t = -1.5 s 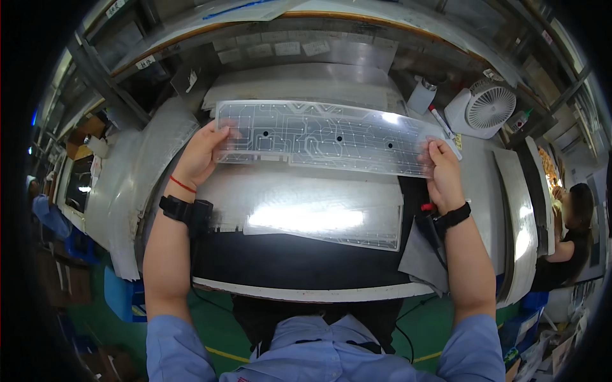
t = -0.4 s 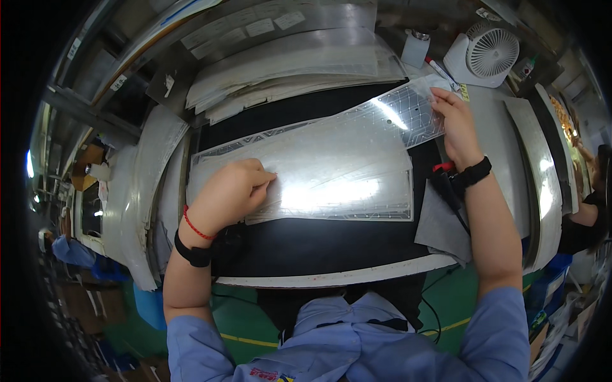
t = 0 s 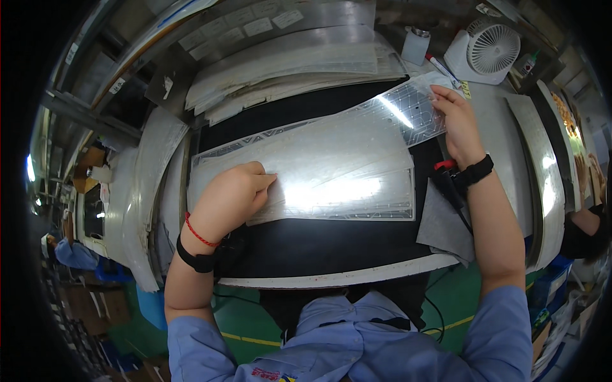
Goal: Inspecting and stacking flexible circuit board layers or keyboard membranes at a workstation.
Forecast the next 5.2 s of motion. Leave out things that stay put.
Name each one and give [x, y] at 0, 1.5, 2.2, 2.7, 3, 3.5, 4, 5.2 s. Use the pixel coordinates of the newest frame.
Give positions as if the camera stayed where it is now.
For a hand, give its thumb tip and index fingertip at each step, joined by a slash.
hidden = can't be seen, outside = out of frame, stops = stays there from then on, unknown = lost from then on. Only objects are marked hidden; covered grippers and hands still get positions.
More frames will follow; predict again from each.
clear keyboard circuit membrane: [339, 143] [343, 142] [334, 136] [341, 133] [342, 120] [336, 117] [336, 109] [282, 73]
left hand: [262, 187]/[272, 179] [259, 186]/[269, 177] [258, 205]/[245, 202] [313, 272]/[319, 278] [218, 120]/[225, 130] [257, 150]/[219, 109] [228, 133]/[232, 128] [180, 120]/[189, 112]
right hand: [435, 101]/[428, 88] [435, 101]/[427, 89] [438, 96]/[433, 83] [447, 93]/[445, 78] [453, 92]/[450, 77] [451, 92]/[449, 78] [453, 91]/[450, 79] [449, 91]/[442, 84]

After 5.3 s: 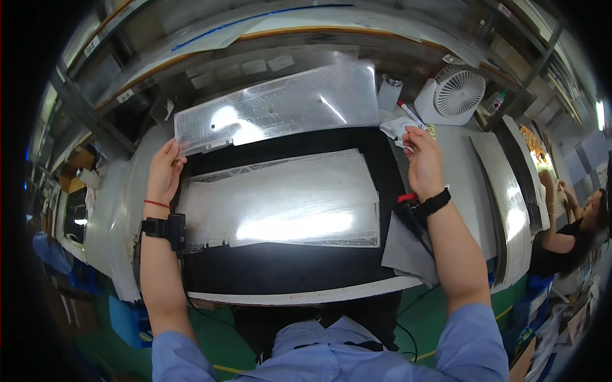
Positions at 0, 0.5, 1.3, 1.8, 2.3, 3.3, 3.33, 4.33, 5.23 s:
clear keyboard circuit membrane: [270, 108] [282, 98] stops
clear keyboard circuit membrane: [279, 198] [279, 198] [279, 198] [288, 192] [275, 169] [277, 189] stops
left hand: [175, 142]/[184, 136] [227, 128]/[223, 103] [280, 104]/[274, 91] [250, 186]/[249, 163] [239, 167]/[228, 153] [311, 199]/[328, 193] stops
right hand: [414, 135]/[408, 129] [400, 137]/[394, 130] [389, 137]/[382, 131] [377, 147]/[369, 141] [380, 139]/[365, 146] [357, 177]/[348, 161] stops

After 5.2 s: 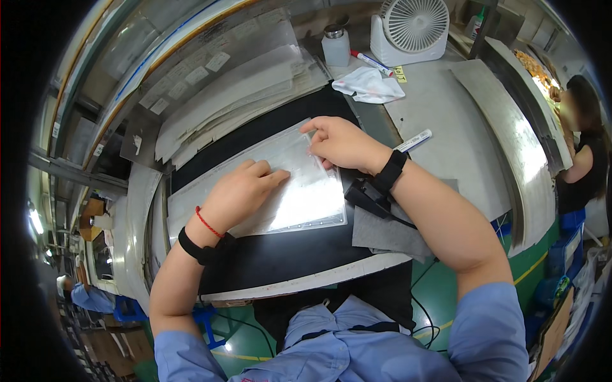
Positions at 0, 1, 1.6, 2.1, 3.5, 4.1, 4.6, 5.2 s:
clear keyboard circuit membrane: [244, 179] [246, 175] [245, 176] [242, 179] [243, 182] [242, 188] [240, 192] [236, 108]
left hand: [271, 185]/[284, 175] [273, 185]/[286, 176] [276, 192]/[289, 176] [280, 194]/[287, 181] [283, 193]/[287, 180] [331, 337]/[328, 332] [328, 322]/[336, 314] [232, 168]/[246, 151]
right hand: [313, 149]/[305, 132] [314, 148]/[304, 133] [318, 149]/[307, 134] [319, 147]/[308, 133] [315, 145]/[303, 132] [318, 134]/[304, 117] [319, 131]/[308, 115] [350, 96]/[352, 72]

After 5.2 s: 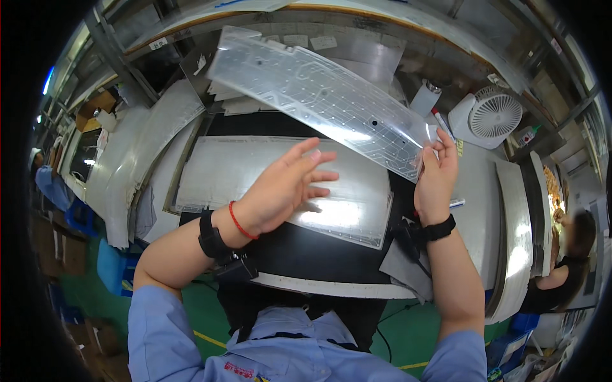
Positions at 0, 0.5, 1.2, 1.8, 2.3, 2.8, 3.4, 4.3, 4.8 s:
clear keyboard circuit membrane: [320, 95] [306, 122] [364, 118] [365, 119] [359, 124] [363, 120] [359, 122] stops
left hand: [314, 152]/[321, 143] [310, 159]/[320, 152] [303, 174]/[310, 187] [305, 185]/[307, 180] [318, 165]/[314, 155] [305, 302]/[308, 302] [323, 177]/[320, 156] [272, 142]/[289, 154] [290, 147]/[297, 143]
right hand: [427, 148]/[436, 130] [371, 191]/[386, 157] [374, 184]/[379, 153] [371, 188]/[376, 154] [361, 193]/[366, 160] [366, 191]/[370, 157] [360, 195]/[364, 160] stops

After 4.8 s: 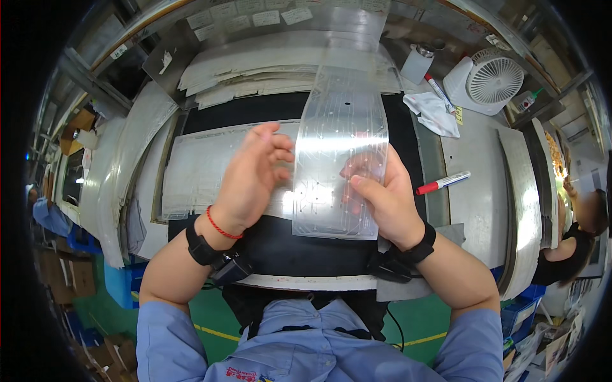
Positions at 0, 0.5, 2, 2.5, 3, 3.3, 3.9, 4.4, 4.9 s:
clear keyboard circuit membrane: [345, 97] [353, 99] [371, 88] [363, 98] [360, 105] [355, 108] [351, 109] [348, 102] [346, 104]
left hand: [269, 135]/[277, 129] [314, 328]/[324, 325] [231, 265]/[225, 268] [282, 335]/[283, 342] [301, 170]/[311, 151] [311, 200]/[302, 159] [315, 192]/[308, 162] [300, 170]/[312, 172] [298, 165]/[309, 173]
right hand: [354, 180]/[355, 138] [354, 178]/[356, 135] [346, 173]/[346, 128] [355, 170]/[355, 129] [373, 160]/[372, 123] [371, 167]/[370, 127] [366, 171]/[368, 132] [365, 176]/[370, 132] [366, 177]/[366, 134]

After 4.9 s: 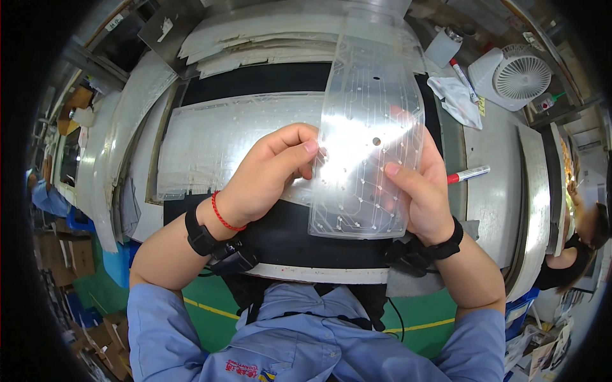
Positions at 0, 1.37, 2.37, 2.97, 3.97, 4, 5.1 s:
clear keyboard circuit membrane: [373, 78] [364, 77] [365, 80] [363, 82] [339, 66] [336, 64] [348, 92]
left hand: [312, 143]/[324, 153] [319, 155]/[332, 172] [314, 151]/[327, 161] [310, 149]/[334, 148] [298, 129]/[311, 92] [291, 121]/[303, 84] [259, 102]/[272, 86]
right hand: [391, 164]/[391, 114] [384, 173]/[387, 118] [392, 170]/[395, 113] [395, 167]/[390, 113] [393, 158]/[373, 118] [397, 153]/[375, 116] [416, 141]/[468, 97]

